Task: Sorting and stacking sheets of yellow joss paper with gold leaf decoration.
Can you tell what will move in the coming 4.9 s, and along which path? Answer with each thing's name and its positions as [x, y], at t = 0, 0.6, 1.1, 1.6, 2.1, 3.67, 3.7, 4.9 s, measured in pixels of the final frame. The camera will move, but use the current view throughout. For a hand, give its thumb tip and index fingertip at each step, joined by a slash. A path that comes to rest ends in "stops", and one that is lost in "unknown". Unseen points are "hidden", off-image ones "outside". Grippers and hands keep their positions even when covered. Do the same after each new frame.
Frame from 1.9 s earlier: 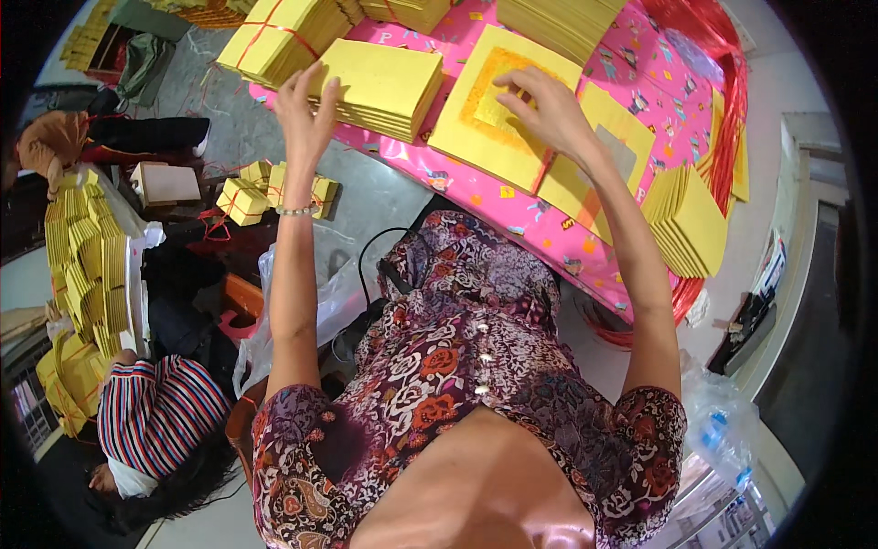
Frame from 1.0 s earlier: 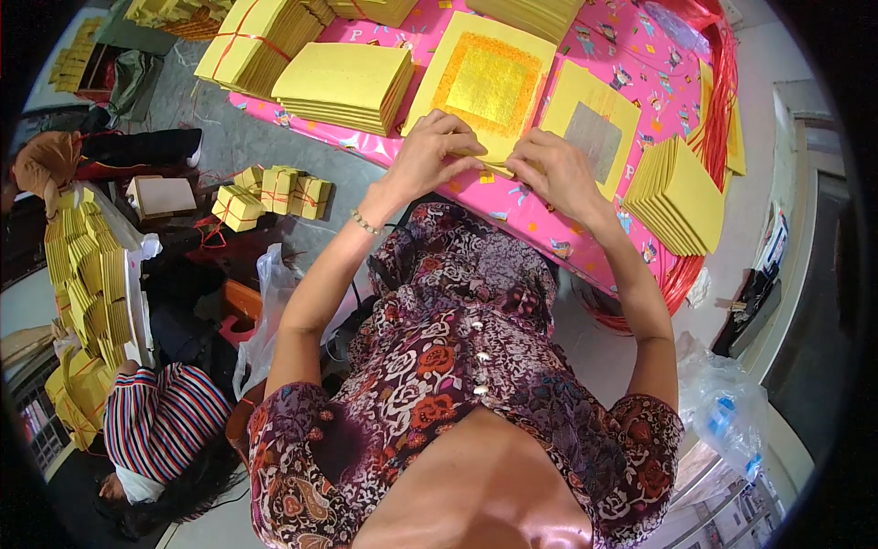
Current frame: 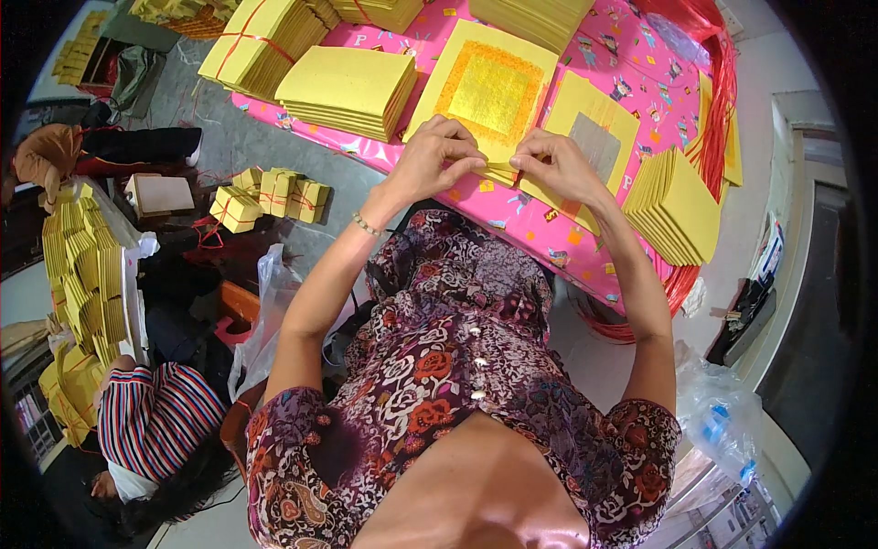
yellow joss paper sheet with gold leaf: [487, 93] [489, 88] [493, 68] [494, 64] stops
left hand: [478, 166]/[480, 159] [487, 161]/[479, 150] [499, 137]/[516, 100] [511, 124]/[517, 80] [513, 122]/[517, 78] [508, 136]/[511, 92] [508, 136]/[510, 92] [498, 142]/[488, 85]
right hand: [513, 162]/[518, 168] [515, 166]/[519, 156] [539, 95]/[543, 90] [540, 59]/[550, 52] [500, 41]/[501, 38] [501, 50]/[501, 36] [502, 51]/[502, 36] [501, 147]/[512, 92]

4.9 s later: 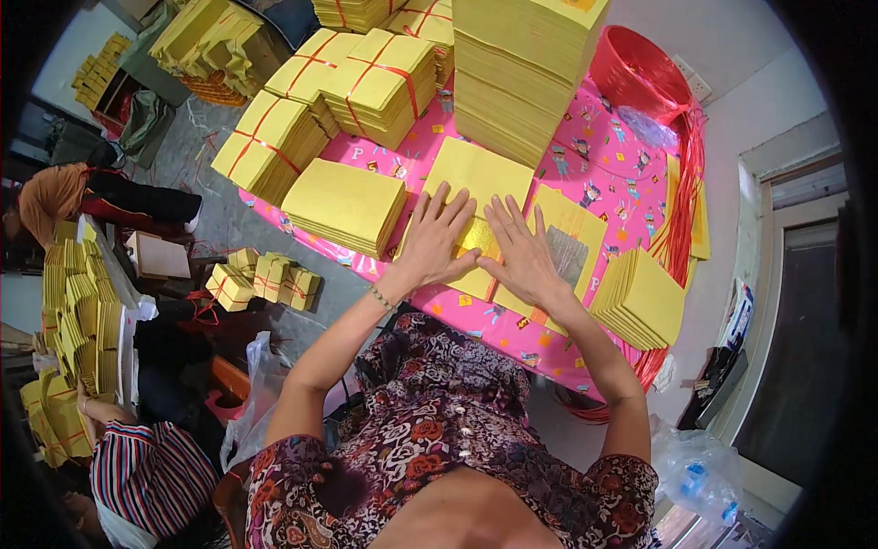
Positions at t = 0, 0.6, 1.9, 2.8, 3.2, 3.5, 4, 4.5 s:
yellow joss paper sheet with gold leaf: [479, 177] [479, 179] [479, 177] [479, 172] [425, 167] [361, 173] [344, 193] [343, 195]
left hand: [477, 255]/[470, 201] [473, 249]/[471, 201] [469, 244]/[467, 198] [483, 185]/[434, 164] [418, 186]/[379, 154] [334, 197]/[314, 179] [325, 208]/[286, 201] [328, 212]/[290, 201]

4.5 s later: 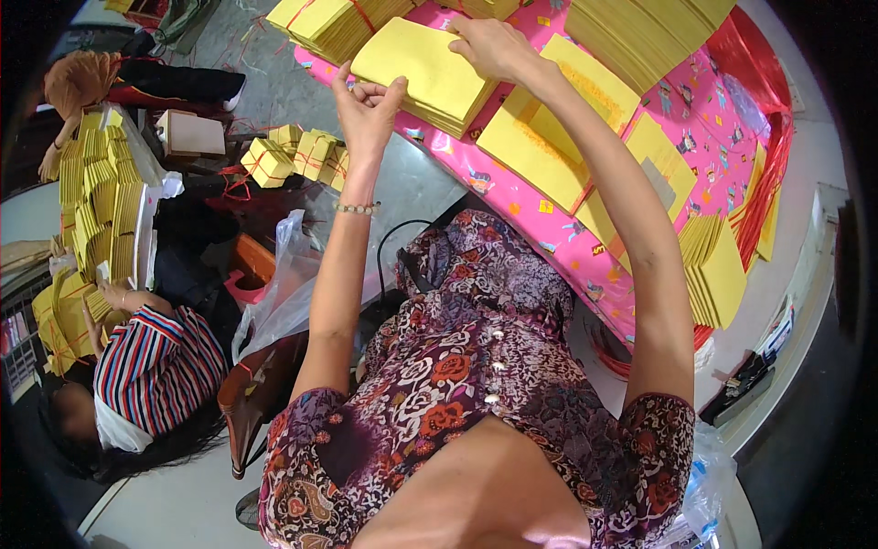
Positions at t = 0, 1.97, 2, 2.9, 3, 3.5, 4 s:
yellow joss paper sheet with gold leaf: [420, 66] [409, 55] [413, 52] [434, 47] stops
stack of folded yellow joss paper: [420, 82] [428, 69] [432, 66] [470, 66] stops
left hand: [401, 80]/[355, 64] [390, 72]/[396, 76] [391, 71]/[399, 75] [408, 75]/[437, 65] stops
right hand: [452, 48]/[458, 34] [529, 58]/[526, 49] [534, 69]/[531, 59] [473, 146]/[473, 113] [470, 147]/[469, 117] [473, 145]/[477, 126] [477, 142]/[484, 131]

